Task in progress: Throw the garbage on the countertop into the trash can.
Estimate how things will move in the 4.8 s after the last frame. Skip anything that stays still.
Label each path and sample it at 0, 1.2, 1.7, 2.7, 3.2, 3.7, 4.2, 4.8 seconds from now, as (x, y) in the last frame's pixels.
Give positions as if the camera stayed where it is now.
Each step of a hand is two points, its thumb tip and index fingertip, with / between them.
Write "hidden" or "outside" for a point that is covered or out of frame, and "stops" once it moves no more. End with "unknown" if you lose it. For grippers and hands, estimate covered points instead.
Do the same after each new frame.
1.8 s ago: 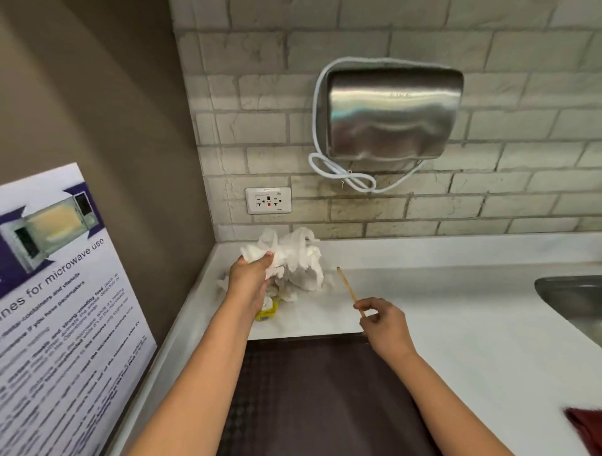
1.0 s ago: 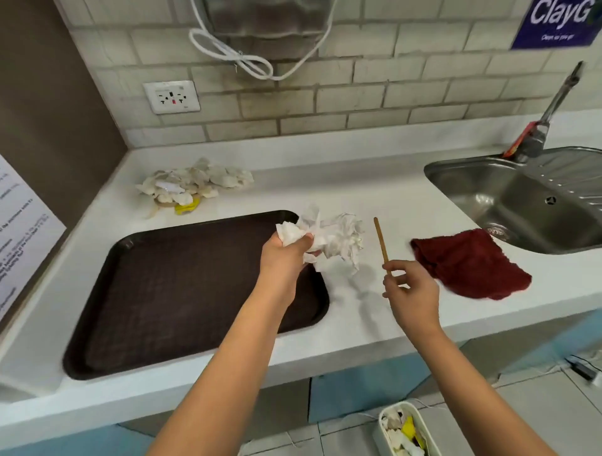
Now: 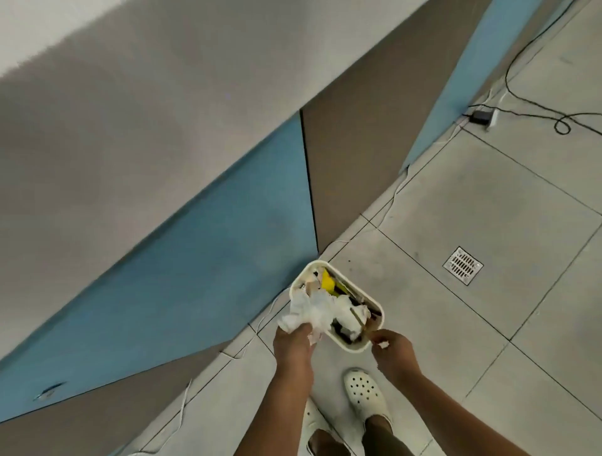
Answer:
large white tissue wad: (309, 311) (328, 305) (328, 305) hidden hidden hidden hidden hidden
wooden stir stick: (358, 320) (348, 312) (348, 312) hidden hidden hidden hidden hidden
left hand: (312, 331)/(308, 316) (320, 319)/(321, 305) (316, 299)/(318, 280) unknown
right hand: (379, 348)/(364, 339) (359, 328)/(354, 315) (354, 316)/(342, 300) unknown

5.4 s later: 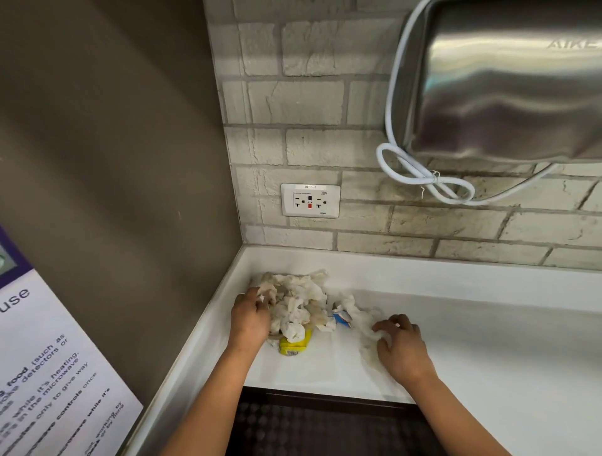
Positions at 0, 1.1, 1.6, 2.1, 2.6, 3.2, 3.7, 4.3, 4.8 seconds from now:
crumpled white tissue: (365, 324) (373, 351) (380, 352) (379, 351) (379, 350) (386, 345) (458, 372) outside hidden
stained crumpled tissue: hidden hidden hidden hidden (264, 332) (256, 305) (322, 330) outside hidden
left hand: (260, 298)/(263, 291) (257, 340)/(255, 343) (281, 334)/(269, 326) (240, 300)/(249, 288) (272, 371)/(262, 325) (252, 305)/(255, 303) (324, 348)/(330, 345) outside unknown
right hand: (382, 341)/(372, 329) (387, 359)/(387, 350) (392, 356)/(379, 344) (393, 355)/(381, 343) (392, 355)/(381, 341) (398, 347)/(388, 336) (469, 392)/(459, 380) unknown

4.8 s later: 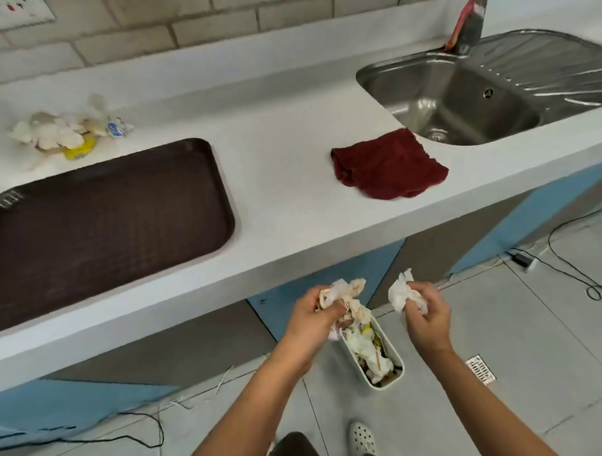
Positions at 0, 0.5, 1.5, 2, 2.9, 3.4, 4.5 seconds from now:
crumpled white tissue: (405, 293) (388, 341) (373, 350) (373, 350) hidden hidden hidden
stained crumpled tissue: (345, 301) (369, 327) (365, 333) (365, 333) hidden hidden hidden
left hand: (344, 305)/(345, 294) (375, 331)/(376, 324) (367, 355)/(368, 336) (366, 353)/(364, 339) (391, 323)/(392, 313) (373, 246)/(368, 228) (33, 159)/(36, 148)
right hand: (408, 300)/(399, 289) (389, 347)/(385, 339) (371, 363)/(377, 349) (368, 367)/(375, 352) (405, 335)/(400, 322) (409, 237)/(398, 221) (128, 153)/(124, 147)

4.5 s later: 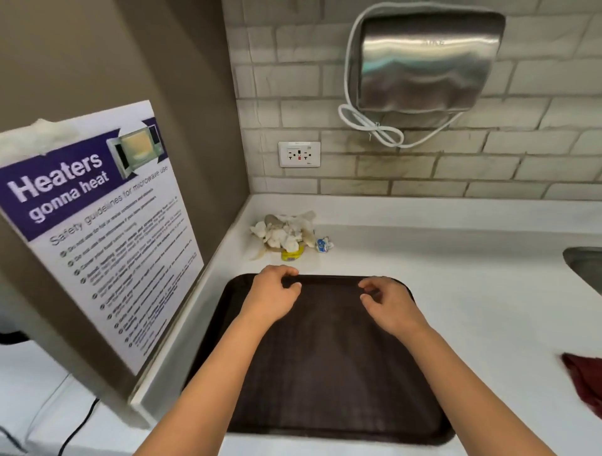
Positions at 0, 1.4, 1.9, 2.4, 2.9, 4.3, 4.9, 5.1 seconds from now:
blue candy wrapper: (324, 244) (336, 256) (336, 257) (370, 242) (474, 335) outside outside outside
small white tissue: (285, 241) (288, 232) (282, 216) (316, 219) (436, 319) outside outside outside
left hand: (298, 279)/(297, 267) (288, 240)/(287, 225) (278, 217)/(277, 210) (321, 224)/(325, 218) (438, 323)/(443, 308) outside outside outside
right hand: (361, 292)/(356, 283) (335, 254)/(333, 252) (336, 255)/(333, 254) (363, 247)/(362, 241) (461, 334)/(466, 328) outside outside outside

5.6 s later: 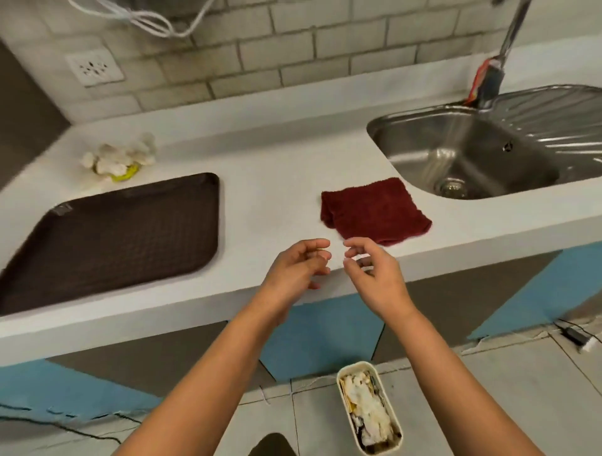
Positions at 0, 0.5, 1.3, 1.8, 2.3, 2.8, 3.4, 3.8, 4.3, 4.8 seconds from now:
crumpled white napkin: hidden hidden (112, 160) (112, 160) (98, 160) (92, 153) (110, 157) (110, 136) (112, 177) (219, 289)
brownish paper napkin: (134, 155) (134, 155) (134, 155) (134, 155) (139, 155) (146, 163) (163, 143) (166, 124) (148, 165) (251, 266)
left hand: (319, 255)/(327, 242) (127, 200)/(131, 187) (64, 170)/(69, 164) (113, 162)/(108, 144) (86, 156)/(84, 148) (79, 151)/(79, 146) (93, 154)/(99, 144) (98, 138)/(99, 122) (83, 177)/(86, 158) (185, 295)/(197, 279)
right hand: (340, 258)/(336, 243) (187, 207)/(179, 196) (131, 170)/(124, 166) (132, 157)/(124, 149) (141, 159)/(143, 155) (150, 165)/(142, 156) (172, 143)/(168, 140) (173, 130)/(168, 125) (156, 167)/(148, 168) (263, 274)/(255, 276)

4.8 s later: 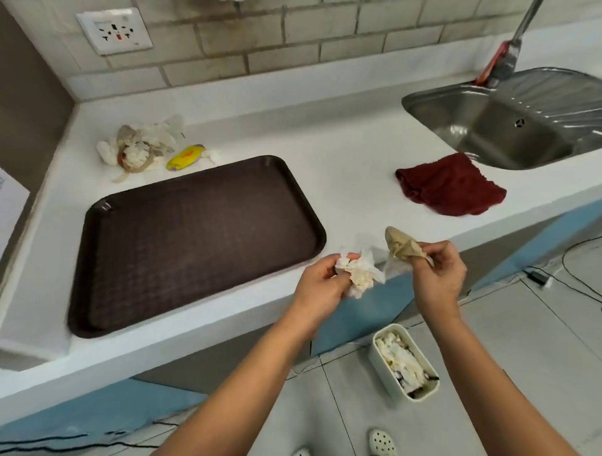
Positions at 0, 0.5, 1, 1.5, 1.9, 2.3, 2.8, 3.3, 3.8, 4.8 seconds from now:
crumpled white napkin: (359, 273) (405, 335) (403, 347) (396, 347) (391, 348) stops
brownish paper napkin: (403, 247) (451, 332) (430, 353) (419, 361) (409, 370) stops
yellow snack package: (185, 157) (185, 157) (185, 157) (185, 157) (185, 157) (185, 157) (185, 157) (185, 157) (192, 157) (200, 131)
small white tissue scrap: (210, 155) (210, 155) (210, 155) (210, 155) (210, 155) (210, 155) (210, 155) (210, 155) (210, 155) (253, 128)
left hand: (353, 280)/(367, 263) (410, 334)/(418, 322) (408, 346)/(413, 338) (404, 352)/(400, 340) (395, 359)/(399, 351) (407, 323)/(410, 313) (294, 236)/(302, 219) (154, 191)/(156, 176) (181, 156)/(180, 144) (195, 142)/(195, 130)
right hand: (410, 254)/(422, 256) (457, 340)/(457, 330) (438, 364)/(434, 355) (421, 367)/(422, 357) (427, 386)/(422, 377) (423, 335)/(420, 322) (339, 234)/(332, 221) (255, 184)/(246, 176) (228, 151)/(213, 148) (263, 136)/(258, 132)

